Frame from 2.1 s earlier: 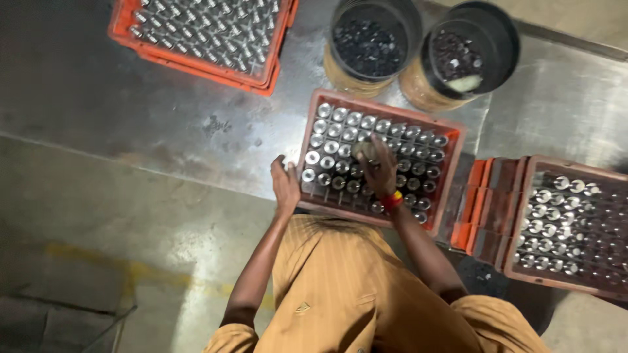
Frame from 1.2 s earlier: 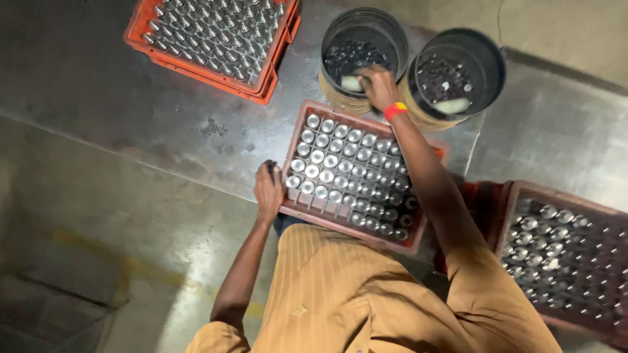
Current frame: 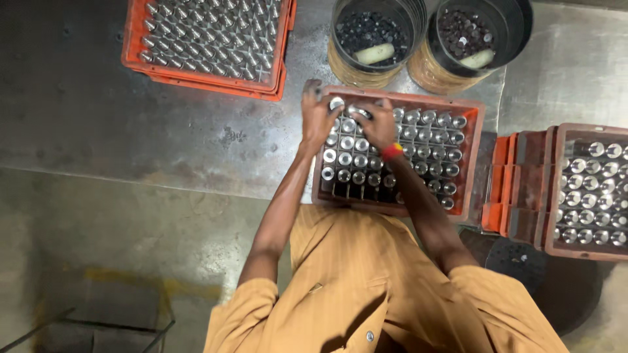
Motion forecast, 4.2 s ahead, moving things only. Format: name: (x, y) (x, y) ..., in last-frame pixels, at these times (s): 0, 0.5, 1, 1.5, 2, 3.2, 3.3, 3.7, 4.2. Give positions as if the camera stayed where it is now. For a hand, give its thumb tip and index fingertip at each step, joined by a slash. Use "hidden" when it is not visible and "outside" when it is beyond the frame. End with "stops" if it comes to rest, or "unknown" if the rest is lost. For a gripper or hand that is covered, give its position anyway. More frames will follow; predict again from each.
steel cylinder: hidden hidden hidden (379, 129) (350, 124) stops
left hand: (343, 106)/(332, 89) (339, 126)/(336, 103) (339, 123)/(330, 107) (315, 111)/(340, 111) (332, 147)/(337, 129) (334, 153)/(340, 138) (336, 153)/(343, 141) (333, 153)/(343, 138) (337, 154)/(332, 143)
right hand: (351, 111)/(355, 99) (354, 122)/(360, 104) (341, 123)/(348, 118) (384, 119)/(377, 114) (352, 142)/(352, 132) (353, 149)/(352, 137) (355, 152)/(353, 143) (355, 162)/(354, 152) (345, 160)/(345, 155)

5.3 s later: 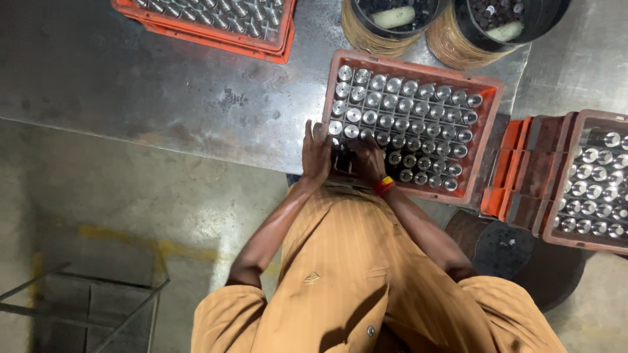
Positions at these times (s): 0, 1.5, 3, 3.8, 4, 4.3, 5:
steel cylinder: hidden hidden hidden (381, 121) (381, 120) (397, 123) (382, 120)
left hand: (331, 137)/(325, 123) (353, 128)/(349, 115) (375, 97)/(368, 87) (355, 115)/(368, 100) (364, 123)/(358, 110) (366, 114)/(358, 102) (358, 135)/(356, 121)
right hand: (351, 155)/(345, 143) (387, 99)/(389, 91) (377, 98)/(384, 91) (393, 116)/(395, 106) (375, 121)/(380, 114) (406, 113)/(406, 110) (379, 141)/(380, 129)

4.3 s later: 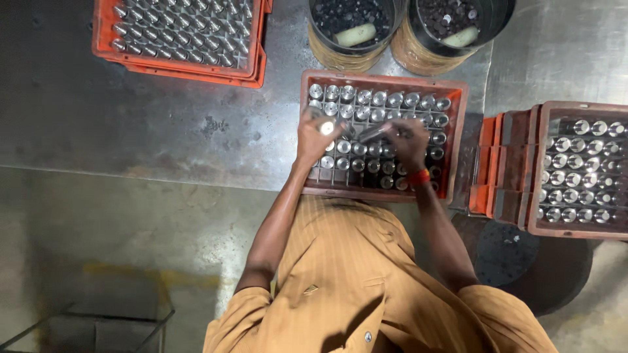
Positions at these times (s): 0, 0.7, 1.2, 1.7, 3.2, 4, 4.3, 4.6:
steel cylinder: (374, 132) (361, 131) (361, 131) (361, 131) hidden hidden hidden hidden
steel cylinder: hidden (360, 147) (391, 146) (360, 147) hidden hidden hidden hidden
left hand: (345, 126)/(337, 116) (342, 148)/(338, 134) (328, 130)/(328, 123) (335, 166)/(339, 152) (383, 98)/(373, 83) (369, 115)/(378, 95) (378, 115)/(370, 106) (376, 110)/(366, 100)
right hand: (381, 122)/(382, 119) (361, 151)/(360, 139) (384, 144)/(383, 139) (363, 169)/(361, 156) (382, 94)/(392, 86) (401, 112)/(400, 98) (380, 113)/(390, 104) (401, 111)/(409, 104)

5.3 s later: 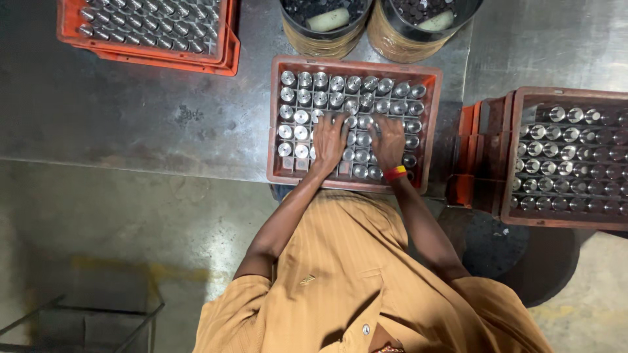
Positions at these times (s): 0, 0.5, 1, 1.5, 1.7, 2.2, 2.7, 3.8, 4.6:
steel cylinder: hidden hidden hidden (367, 139) (395, 138) (364, 139) (364, 139) hidden hidden
steel cylinder: hidden hidden hidden hidden hidden (361, 157) (381, 157) (361, 156) (361, 156)
left hand: (348, 122)/(345, 110) (353, 119)/(344, 112) (346, 139)/(348, 119) (353, 139)/(345, 130) (338, 132)/(332, 125) (344, 155)/(348, 143) (343, 152)/(339, 142) (353, 173)/(356, 170) (357, 171)/(362, 165)
right hand: (367, 121)/(371, 112) (364, 120)/(369, 114) (363, 135)/(371, 121) (363, 140)/(367, 135) (412, 127)/(406, 125) (372, 156)/(375, 144) (395, 151)/(396, 146) (382, 180)/(380, 173) (395, 178)/(394, 167)

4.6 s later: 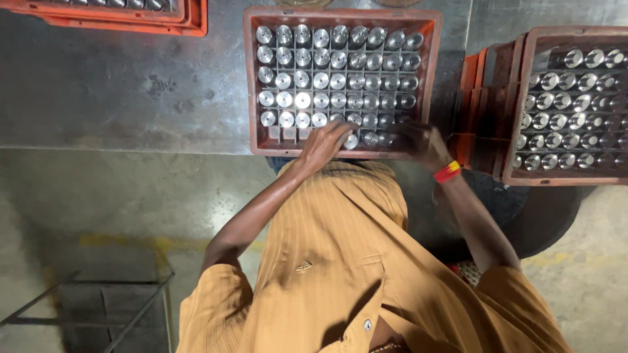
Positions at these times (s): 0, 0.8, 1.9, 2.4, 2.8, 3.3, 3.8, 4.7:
steel cylinder: (350, 141) (378, 134) (368, 138) hidden hidden hidden hidden hidden
steel cylinder: hidden (439, 129) (384, 140) (384, 140) hidden hidden hidden hidden
steel cylinder: hidden hidden (409, 126) (390, 118) (384, 119) (384, 119) hidden hidden
steel cylinder: hidden hidden hidden (386, 102) (387, 99) (410, 109) (384, 103) hidden
left hand: (350, 136)/(356, 129) (378, 122)/(379, 116) (371, 112)/(365, 106) (356, 136)/(375, 120) (377, 101)/(367, 94) (368, 103)/(359, 87) (370, 86)/(360, 72) (369, 87)/(370, 74)
right hand: (391, 141)/(389, 130) (434, 125)/(430, 114) (428, 115)/(424, 105) (392, 131)/(391, 121) (381, 103)/(385, 93) (404, 102)/(407, 95) (384, 85)/(389, 76) (391, 91)/(390, 77)

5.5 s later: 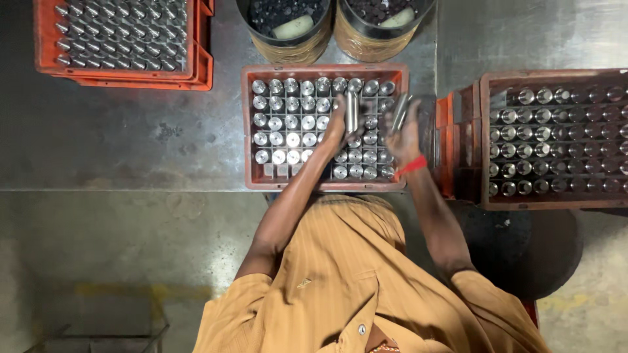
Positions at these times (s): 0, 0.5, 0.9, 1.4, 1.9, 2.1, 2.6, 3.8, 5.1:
steel cylinder: (400, 112) (370, 102) hidden hidden hidden hidden hidden hidden hidden
steel cylinder: (371, 86) (371, 86) (370, 88) (372, 89) (382, 96) (370, 90) hidden hidden hidden
steel cylinder: hidden hidden hidden hidden hidden hidden (386, 105) (396, 108) (407, 127)
left hand: (353, 98)/(348, 96) (348, 103)/(351, 91) (350, 79)/(343, 71) (363, 82)/(353, 77) (353, 96)/(350, 78) (348, 103)/(360, 85) (388, 92)/(380, 77) (383, 81)/(380, 76) (381, 84)/(377, 82)
right hand: (404, 91)/(395, 91) (374, 96)/(376, 86) (363, 86)/(369, 68) (367, 85)/(372, 73) (372, 91)/(383, 76) (383, 93)/(386, 81) (378, 103)/(393, 83) (389, 106)/(393, 97) (415, 118)/(417, 112)

